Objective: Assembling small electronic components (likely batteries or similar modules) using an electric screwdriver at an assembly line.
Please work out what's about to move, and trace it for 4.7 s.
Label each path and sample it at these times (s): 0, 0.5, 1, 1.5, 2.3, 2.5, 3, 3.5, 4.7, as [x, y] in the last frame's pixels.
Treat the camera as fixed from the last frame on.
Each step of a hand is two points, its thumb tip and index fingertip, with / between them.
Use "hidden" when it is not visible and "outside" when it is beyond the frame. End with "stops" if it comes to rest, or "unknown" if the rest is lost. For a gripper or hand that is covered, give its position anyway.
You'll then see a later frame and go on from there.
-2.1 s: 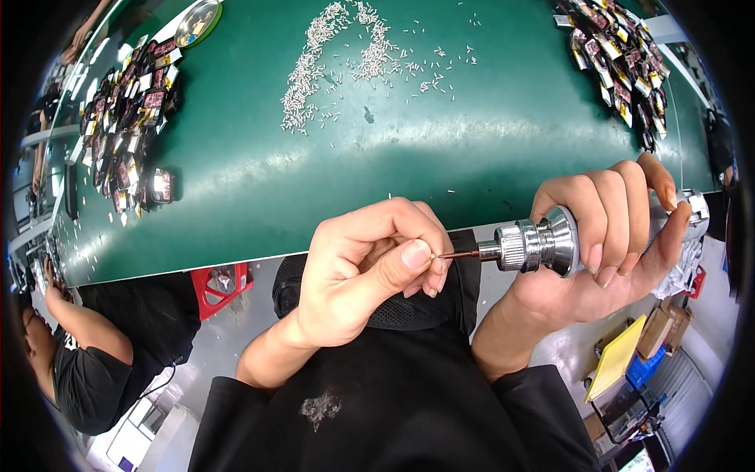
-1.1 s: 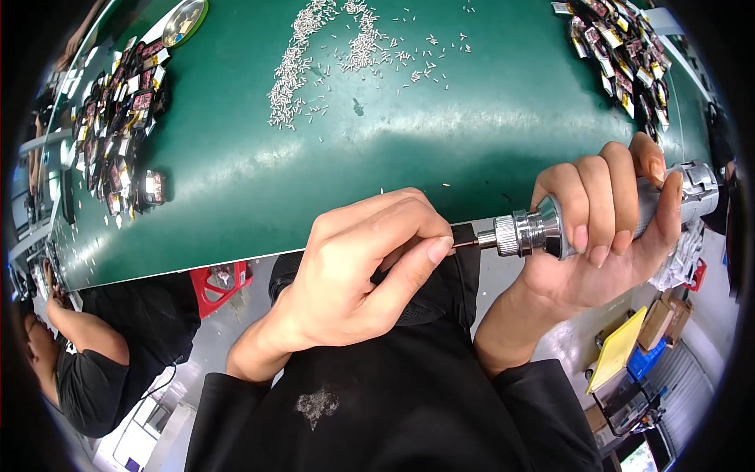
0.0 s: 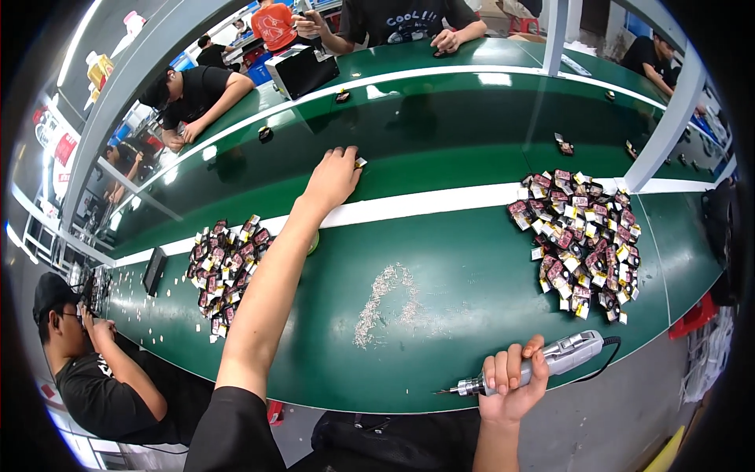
silver electric screwdriver: [531, 367] [531, 407] [505, 416] [514, 416] [541, 374] [538, 374] [542, 390] stops
black module with red circuit board and battery: [357, 163] [468, 356] [475, 381] [479, 388] stops
tiny silver screw: [434, 393] [439, 431] [424, 439] hidden hidden hidden hidden hidden hidden
left hand: [357, 169]/[353, 148] [440, 369]/[470, 342] [456, 386]/[473, 369] [448, 400]/[471, 378] [445, 398]/[467, 378] [445, 397]/[467, 378] [453, 402]/[470, 378] [446, 408]/[471, 380] [447, 407]/[472, 379]
right hand: [543, 349]/[531, 354] [546, 395]/[532, 397] [500, 413]/[494, 414] [510, 416]/[506, 414] [592, 355]/[556, 358] [587, 361]/[555, 363] [582, 397]/[572, 382] [583, 401]/[570, 386] [592, 388]/[574, 376]

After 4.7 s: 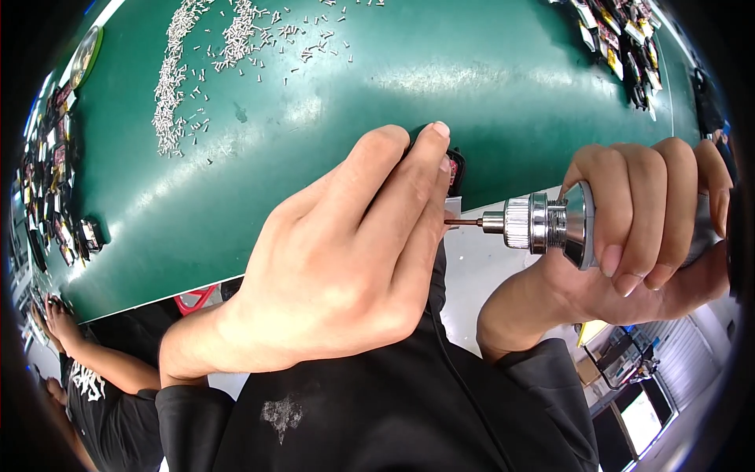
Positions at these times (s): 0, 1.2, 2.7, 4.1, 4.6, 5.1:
silver electric screwdriver: [625, 224] [632, 196] [642, 176] [586, 155] [588, 161] [593, 224]

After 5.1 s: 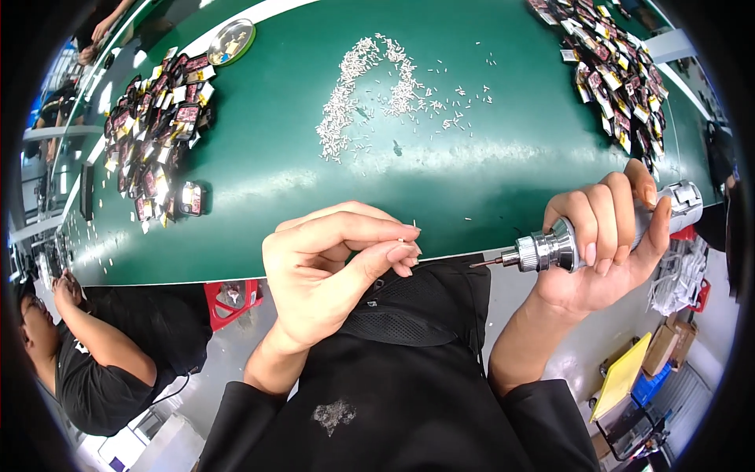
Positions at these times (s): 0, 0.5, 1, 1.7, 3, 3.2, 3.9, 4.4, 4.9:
silver electric screwdriver: [602, 231] [589, 254] [589, 243] [584, 201] [568, 263] [564, 262] [602, 271] [629, 208] [622, 206]
black module with red circuit board and battery: hidden hidden hidden outside [513, 206] [517, 208] [522, 220] stops
tiny silver screw: [402, 242] [429, 263] [452, 251] [464, 220] hidden hidden hidden hidden hidden
left hand: [395, 238]/[403, 227] [417, 256]/[443, 266] [443, 246]/[441, 254] outside [487, 210]/[515, 187] [486, 215]/[510, 191] [475, 241]/[506, 206] [469, 239]/[503, 206] [467, 244]/[505, 209]
right hand: [668, 200]/[652, 201] [685, 231]/[665, 220] [673, 219]/[647, 212] [610, 177]/[598, 179] [556, 260]/[545, 261] [546, 257]/[535, 258] [605, 274]/[592, 266] [700, 200]/[668, 183] [687, 197]/[652, 191]

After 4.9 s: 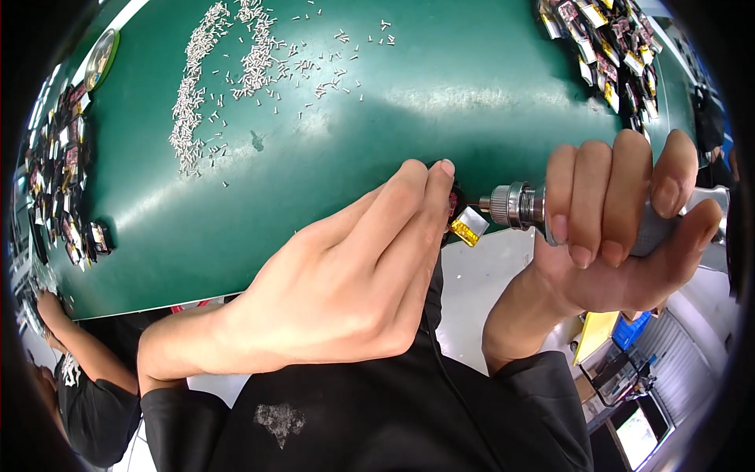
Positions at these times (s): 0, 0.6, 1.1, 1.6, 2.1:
silver electric screwdriver: [613, 212] [671, 215] [572, 186] [570, 199] [574, 211]
black module with red circuit board and battery: [457, 210] [418, 222] hidden hidden hidden
left hand: [373, 245]/[420, 195] [355, 254]/[372, 190] [81, 163]/[63, 139] [175, 126]/[170, 112] [197, 202]/[188, 205]
right hand: [721, 224]/[672, 204] [709, 249]/[675, 183] [615, 159]/[583, 151] [610, 166]/[584, 163] [633, 175]/[613, 173]

